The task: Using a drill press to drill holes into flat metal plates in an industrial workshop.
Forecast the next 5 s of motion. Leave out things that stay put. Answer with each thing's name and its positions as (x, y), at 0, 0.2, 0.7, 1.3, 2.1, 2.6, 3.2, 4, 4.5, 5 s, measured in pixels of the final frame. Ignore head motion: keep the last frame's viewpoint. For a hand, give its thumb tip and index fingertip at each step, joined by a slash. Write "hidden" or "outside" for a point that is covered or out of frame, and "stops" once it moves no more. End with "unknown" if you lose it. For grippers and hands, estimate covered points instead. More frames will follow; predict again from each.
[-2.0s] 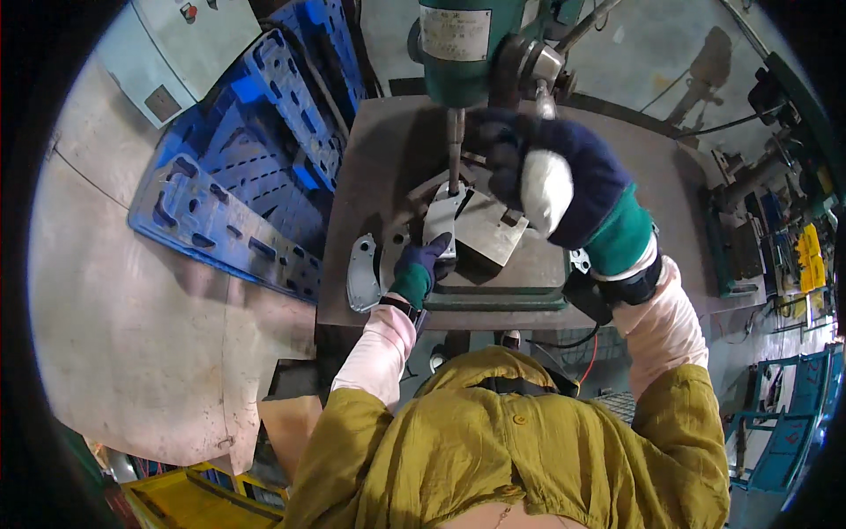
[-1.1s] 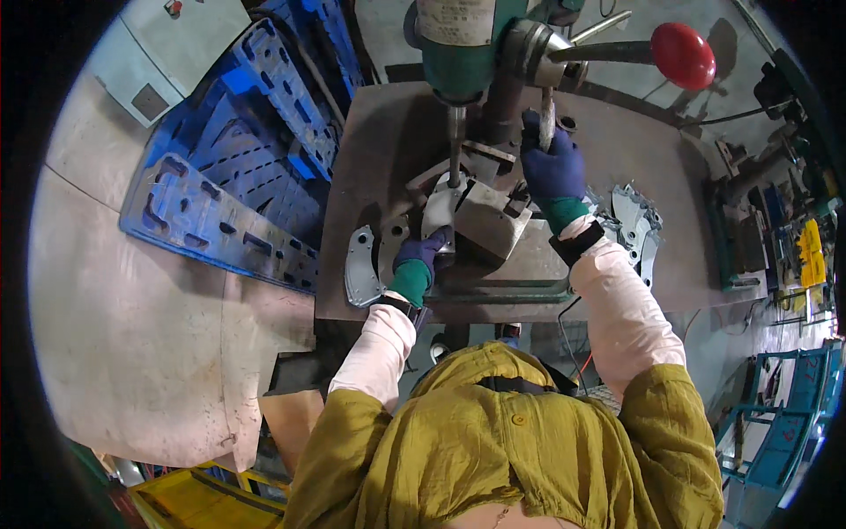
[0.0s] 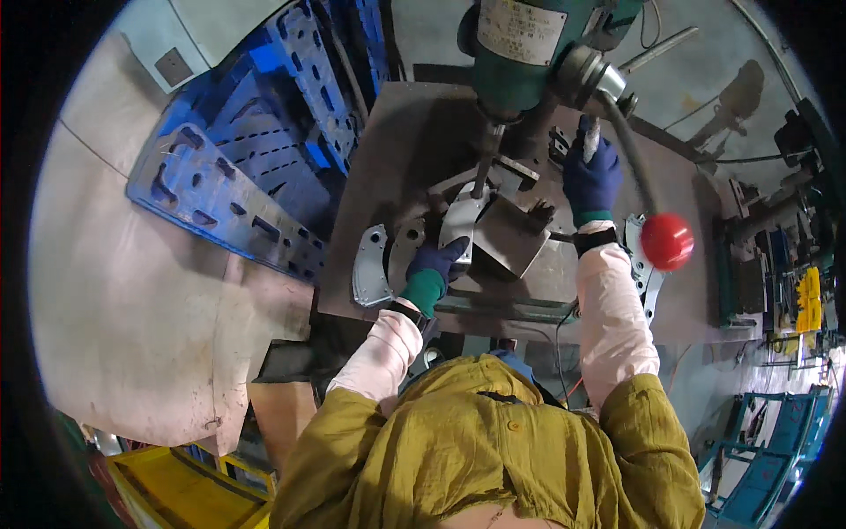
drill press feed handle with white-wrapped grip: (591, 140) (604, 116) (566, 144) (646, 89) (388, 62) (388, 62) (388, 62) (388, 62) (388, 62) (605, 72)
curved flat metal plate: (461, 224) (461, 223) (455, 217) (462, 228) (361, 254) (369, 263) stops
curved flat metal plate: hidden hidden hidden hidden (609, 265) (609, 265) (608, 268) (531, 300) (459, 231) (457, 217)
left hand: (463, 236)/(458, 245) (464, 235)/(459, 243) (461, 236)/(452, 249) (446, 250)/(430, 234) (363, 279)/(347, 272) (358, 283)/(337, 271) (371, 267)/(370, 254) (519, 311)/(523, 269) (463, 268)/(459, 268) (460, 227)/(459, 242)
right hand: (594, 142)/(600, 129) (591, 113)/(605, 109) (546, 180)/(543, 172) (647, 127)/(599, 100) (617, 274)/(623, 271) (583, 285)/(615, 275) (608, 285)/(617, 277) (558, 292)/(551, 281) (654, 154)/(580, 145) (655, 69)/(580, 63)

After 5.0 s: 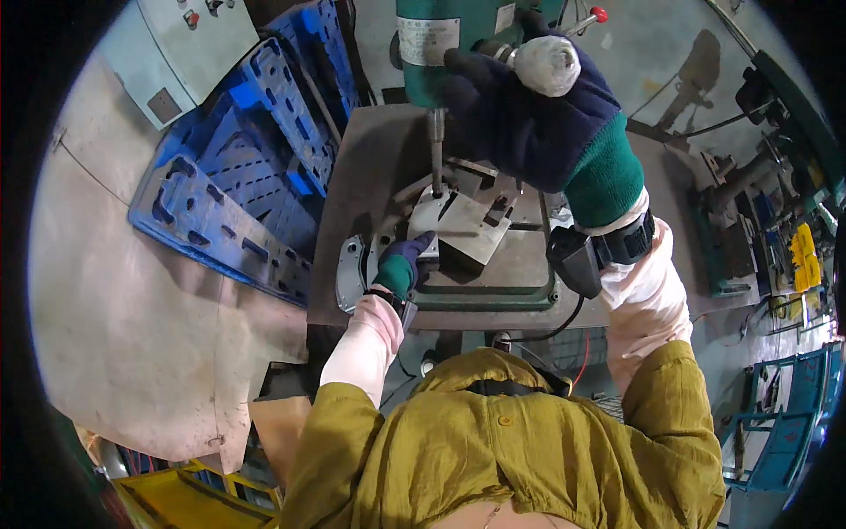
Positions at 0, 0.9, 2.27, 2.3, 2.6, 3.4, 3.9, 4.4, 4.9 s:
drill press feed handle with white-wrapped grip: (545, 66) (509, 173) (527, 138) (529, 138) (534, 138) (532, 133) (529, 148) (558, 70) (558, 70)
curved flat metal plate: (426, 221) (425, 221) (426, 221) (427, 220) (426, 221) (425, 222) (426, 222) (357, 261) (350, 267)
left hand: (429, 229)/(431, 243) (427, 233)/(429, 244) (427, 238)/(428, 242) (428, 238)/(429, 243) (430, 236)/(431, 249) (431, 237)/(430, 249) (426, 238)/(416, 238) (356, 285)/(355, 284) (364, 284)/(335, 280)
right hand: (545, 41)/(477, 54) (477, 173)/(468, 167) (507, 149)/(516, 129) (508, 150)/(517, 129) (512, 151)/(521, 128) (516, 142)/(520, 132) (524, 93)/(465, 96) (554, 154)/(513, 167) (609, 230)/(589, 233)

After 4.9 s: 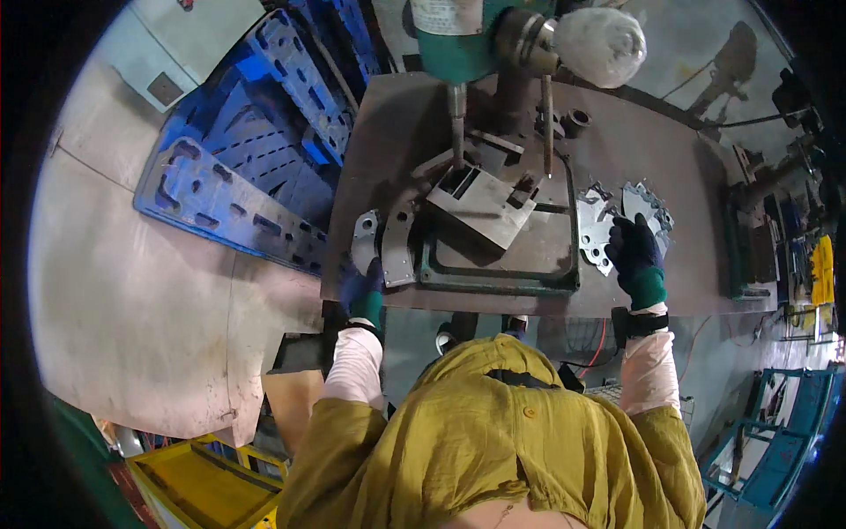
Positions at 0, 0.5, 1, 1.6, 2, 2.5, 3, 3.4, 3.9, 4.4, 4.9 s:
drill press feed handle with white-wrapped grip: (598, 46) (598, 46) (598, 46) (598, 46) (598, 46) (598, 46) (597, 41) (598, 52) (534, 152) (541, 120) (551, 116)
curved flat metal plate: (595, 233) (595, 233) (595, 233) (598, 230) (528, 247) (454, 216) (448, 198) stops
left hand: (379, 260)/(350, 254) (369, 256)/(351, 242) (359, 263)/(351, 256) (366, 250)/(347, 240) (442, 256)/(442, 223) (446, 260)/(458, 234) (444, 199)/(442, 205) (450, 212)/(453, 218) (448, 209)/(450, 217) (446, 211)/(448, 217) (452, 220)/(447, 218)
right hand: (639, 220)/(618, 220) (630, 258)/(629, 260) (579, 249)/(583, 220) (617, 208)/(619, 203) (576, 222)/(564, 215) (587, 104)/(512, 115) outside (594, 16)/(525, 12) (507, 188)/(491, 157) (510, 152)/(511, 140) (530, 135)/(540, 119)

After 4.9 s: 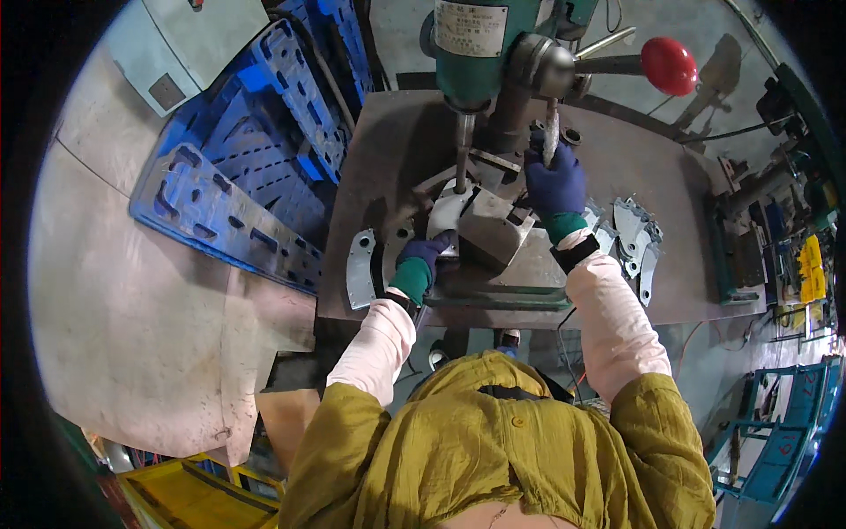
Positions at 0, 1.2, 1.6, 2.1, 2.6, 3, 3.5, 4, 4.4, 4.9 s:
drill press feed handle with white-wrapped grip: (551, 136) (566, 112) (544, 156) (621, 75) (555, 68) stops
curved flat metal plate: (448, 216) (446, 215) (450, 214) (450, 220) (353, 272) (357, 262) stops
curved flat metal plate: hidden hidden hidden hidden hidden (592, 243) (583, 240) (596, 229) (559, 257) (448, 241)
left hand: (451, 237)/(446, 235) (454, 228)/(443, 237) (455, 222)/(444, 242) (447, 234)/(435, 235) (345, 295)/(339, 292) (348, 291)/(333, 291) (353, 279)/(331, 279) (374, 272)/(356, 261) (476, 266)/(476, 243) (437, 272)/(435, 267)
right hand: (531, 154)/(540, 139) (554, 117)/(565, 113) (516, 203)/(501, 190) (603, 51)/(553, 31) (598, 196)/(561, 203) (636, 241)/(616, 245) (585, 277)/(606, 255) (607, 248)/(608, 253) (616, 250)/(598, 251) (591, 158)/(538, 157)

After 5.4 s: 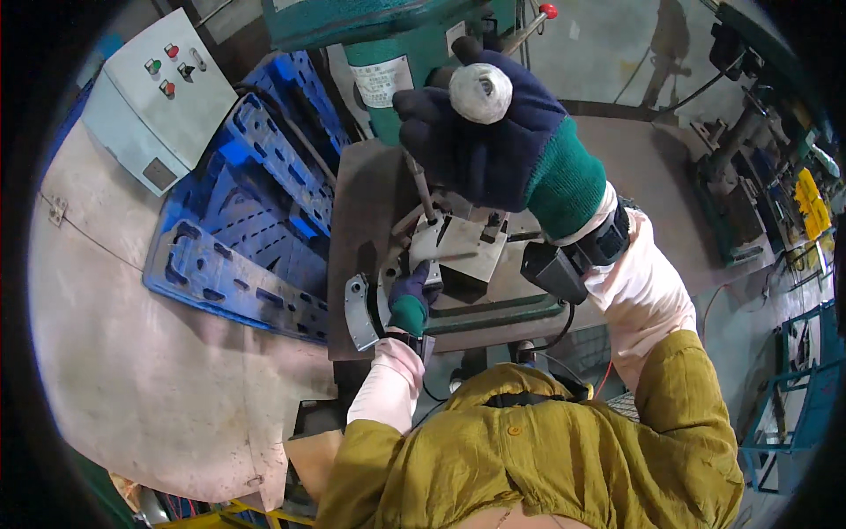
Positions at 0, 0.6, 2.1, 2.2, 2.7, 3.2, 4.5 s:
drill press feed handle with white-wrapped grip: (480, 93) (473, 207) (497, 149) (499, 149) (514, 138) (512, 140) (417, 109)
curved flat metal plate: (426, 246) (426, 250) (427, 247) (428, 247) (429, 247) (429, 246) (358, 307)
left hand: (422, 260)/(423, 266) (424, 259)/(426, 261) (424, 263)/(427, 269) (426, 264)/(427, 268) (430, 261)/(435, 273) (431, 256)/(434, 277) (358, 327)/(349, 329)
right hand: (479, 46)/(432, 70) (457, 178)/(427, 179) (487, 166)/(496, 147) (486, 161)/(495, 147) (509, 143)/(512, 125) (499, 155)/(501, 144) (576, 211)/(554, 222)

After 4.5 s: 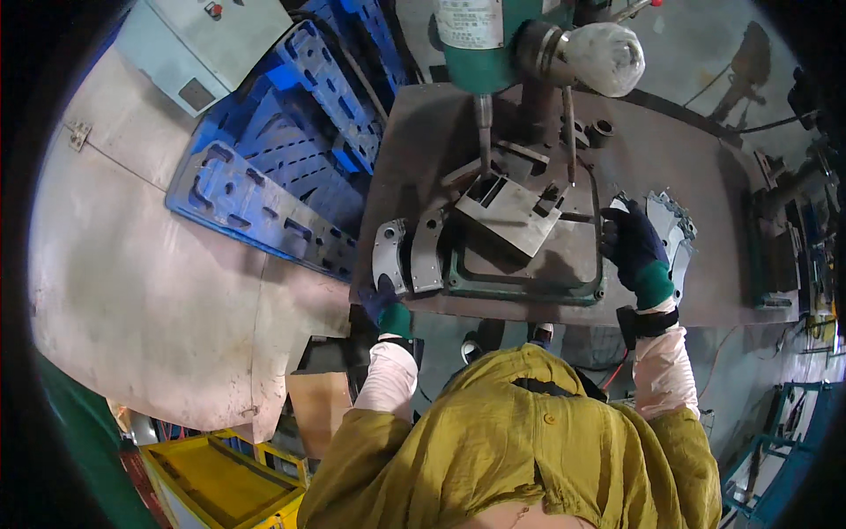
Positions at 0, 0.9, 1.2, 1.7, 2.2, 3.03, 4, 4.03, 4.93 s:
drill press feed handle with white-wrapped grip: (601, 58) (601, 58) (601, 58) (601, 58) (601, 58) (601, 58) (585, 72) (584, 86) (572, 132)
curved flat metal plate: (631, 237) (631, 237) (626, 247) (631, 251) (606, 215) (538, 284) (471, 208) stops
left hand: (383, 276)/(373, 275) (369, 297)/(360, 295) (357, 306)/(349, 302) (360, 343)/(350, 340) (501, 289)/(504, 284) (506, 312)/(514, 305) (472, 228)/(470, 227) (472, 225)/(471, 226) (467, 222)/(469, 228)
right hand: (633, 206)/(608, 212) (613, 268)/(638, 264) (639, 226)/(639, 227) (640, 223)/(639, 225) (607, 238)/(602, 215) (580, 277)/(577, 246) (576, 31)/(518, 42) (576, 41)/(519, 50) (537, 150)/(541, 143)

